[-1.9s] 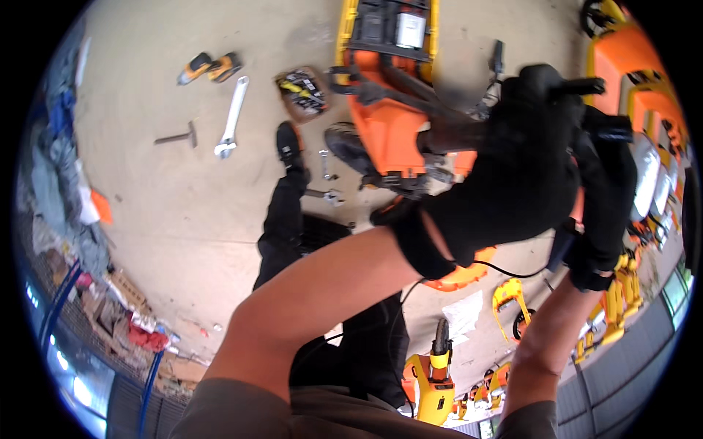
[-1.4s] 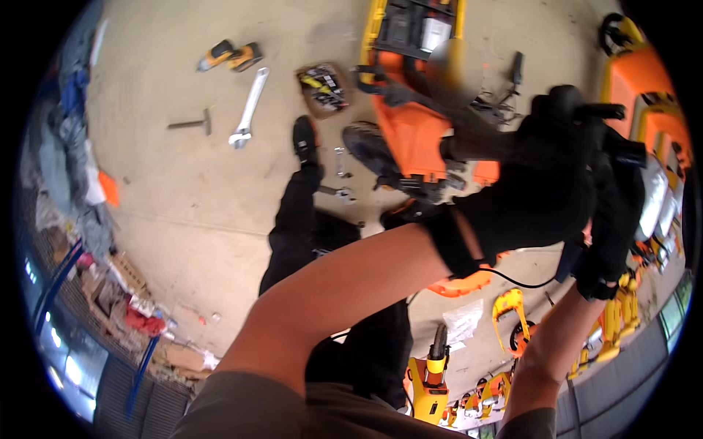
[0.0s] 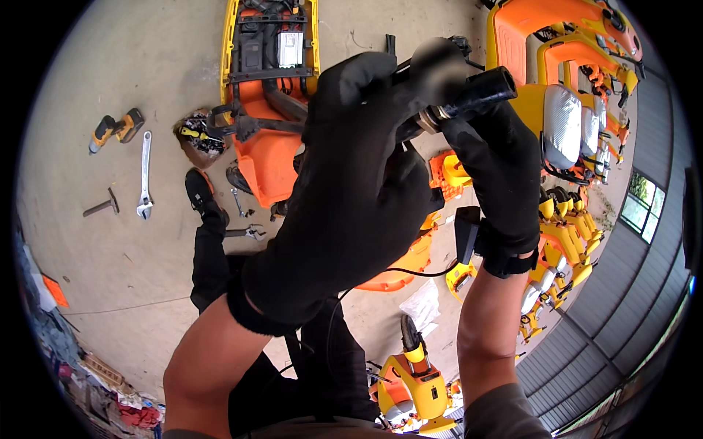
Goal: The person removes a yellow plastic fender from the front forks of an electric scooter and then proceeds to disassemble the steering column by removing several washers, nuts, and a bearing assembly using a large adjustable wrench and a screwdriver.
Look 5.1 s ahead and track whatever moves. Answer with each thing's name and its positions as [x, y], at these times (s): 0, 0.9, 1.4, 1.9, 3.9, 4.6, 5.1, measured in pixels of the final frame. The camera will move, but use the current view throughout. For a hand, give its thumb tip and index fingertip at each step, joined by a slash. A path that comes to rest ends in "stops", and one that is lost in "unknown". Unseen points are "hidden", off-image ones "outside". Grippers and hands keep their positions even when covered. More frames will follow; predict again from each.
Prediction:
metal steering lock nut: [443, 112] [439, 110] [437, 101] stops
left hand: [392, 151]/[426, 78] [398, 146]/[430, 73] [377, 172]/[374, 91] [443, 213]/[377, 108] [418, 203]/[404, 102] [424, 207]/[405, 119] [418, 204]/[404, 112]
right hand: [441, 132]/[451, 104] [448, 128]/[449, 95] [433, 129]/[442, 101] [432, 120]/[443, 102] [435, 122]/[450, 99] [450, 116]/[446, 93] [446, 125]/[452, 98]

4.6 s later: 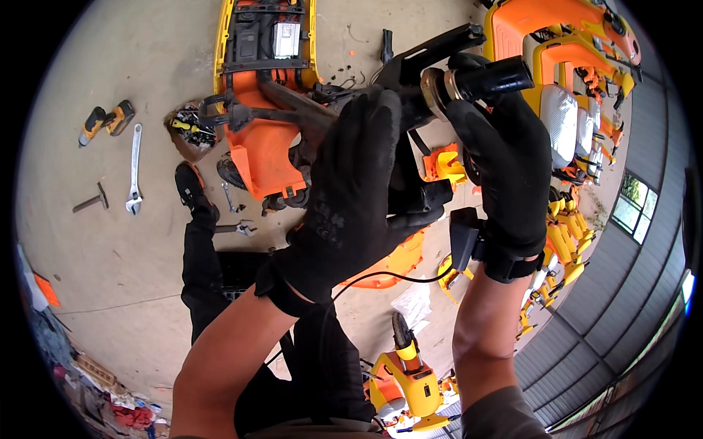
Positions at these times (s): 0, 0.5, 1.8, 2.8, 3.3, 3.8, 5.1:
left hand: [430, 201]/[417, 106] [423, 198]/[416, 99] [427, 198]/[416, 103] [424, 200]/[392, 102] [421, 201]/[389, 99] [428, 198]/[396, 96] [440, 196]/[400, 99]
right hand: [464, 106]/[459, 83] [460, 114]/[466, 88] [459, 113]/[467, 90] [448, 108]/[460, 99] [442, 107]/[458, 94] [455, 106]/[462, 86] [497, 125]/[482, 91]

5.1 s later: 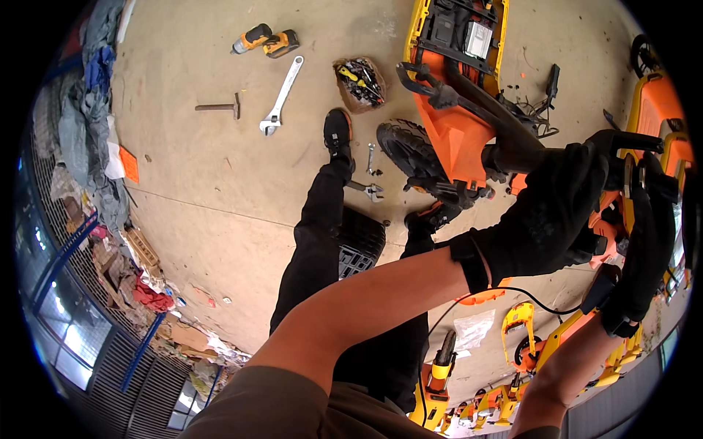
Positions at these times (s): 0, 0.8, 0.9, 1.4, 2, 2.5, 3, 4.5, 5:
left hand: [584, 246]/[596, 160] [580, 245]/[591, 166] [576, 245]/[589, 164] [570, 241]/[592, 158] [575, 247]/[592, 158] [572, 247]/[591, 160] [571, 246]/[591, 161] [586, 249]/[596, 160] [540, 238]/[535, 166]
right hand: [636, 208]/[636, 176] [628, 201]/[637, 175] [622, 191]/[636, 177] [622, 188]/[632, 177] [624, 188]/[636, 172] [623, 193]/[636, 177] [631, 199]/[637, 184] [638, 195]/[639, 168] [640, 204]/[637, 166]

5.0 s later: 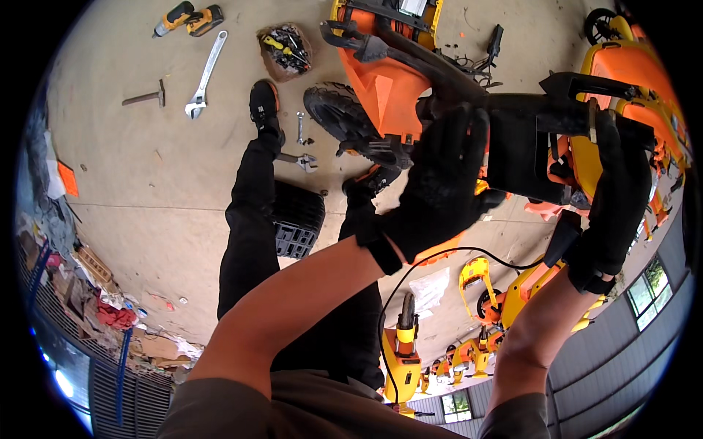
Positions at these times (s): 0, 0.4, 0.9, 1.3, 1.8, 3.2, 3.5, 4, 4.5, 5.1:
metal steering lock nut: hidden hidden [603, 118] [601, 115] [596, 123] [589, 115] [591, 117] stops
left hand: [492, 190]/[480, 113] [443, 151]/[439, 99] [419, 121]/[415, 77] [415, 116]/[413, 77] [417, 114]/[417, 80] unknown
right hand: [604, 154]/[600, 114] [605, 148]/[603, 111] [597, 136]/[600, 122] [600, 132]/[600, 122] [594, 148]/[609, 134] [581, 143]/[609, 133] [576, 137]/[611, 124] [588, 134]/[611, 126] [589, 133]/[608, 124] [582, 136]/[609, 117]

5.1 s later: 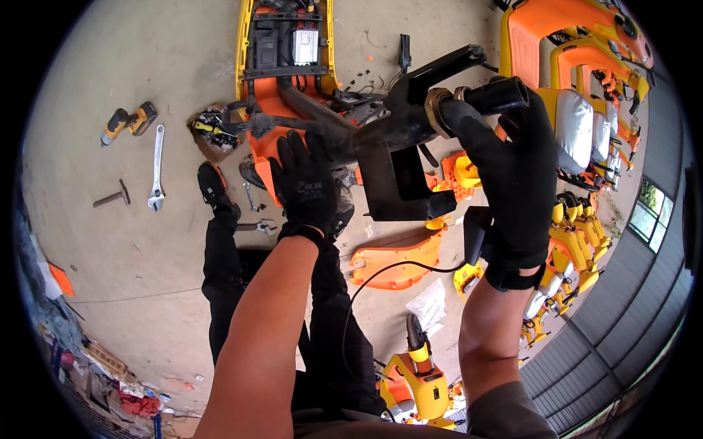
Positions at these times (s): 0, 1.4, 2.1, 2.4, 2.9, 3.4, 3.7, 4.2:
metal steering lock nut: [460, 97] [462, 98] [458, 97] [455, 103] [513, 86] [302, 294] [203, 198] hidden
left hand: [327, 175]/[309, 132] [327, 174]/[308, 133] [324, 176]/[307, 134] [325, 176]/[307, 134] [329, 176]/[309, 134] [291, 179]/[297, 146] [296, 258]/[299, 237] [210, 218]/[210, 215]
right hand: [452, 130]/[484, 91] [445, 125]/[463, 109] [441, 125]/[464, 110] [457, 123]/[467, 104] [506, 107]/[504, 84] [299, 325]/[291, 265] [197, 206]/[205, 202] [231, 178]/[232, 178]

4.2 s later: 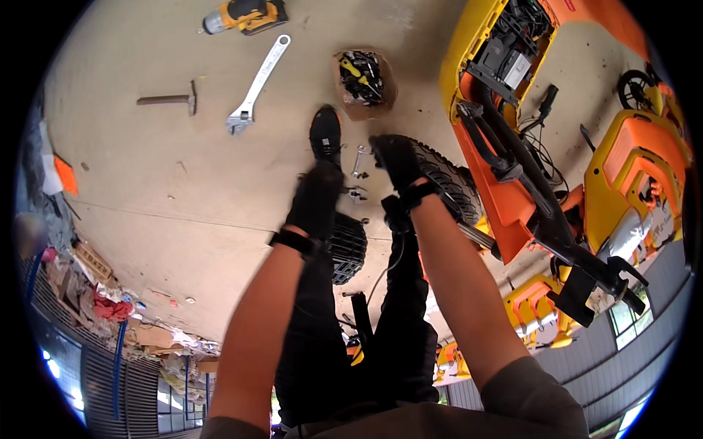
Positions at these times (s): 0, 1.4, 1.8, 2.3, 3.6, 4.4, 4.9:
large silver adjustable wrench: [257, 86] [346, 268] [501, 352] [515, 342] [526, 337] [486, 356] [462, 365]
left hand: [340, 191]/[340, 186] [330, 257]/[351, 250] [495, 390]/[521, 375] [561, 352]/[545, 339] [567, 344]/[562, 323] [565, 380]/[569, 345] [586, 374]/[569, 333]
right hand: [370, 149]/[370, 148] [389, 339]/[387, 303] [466, 404]/[456, 392] [464, 393]/[467, 380] [474, 388]/[475, 371] [445, 411]/[440, 394] [439, 412]/[434, 396]

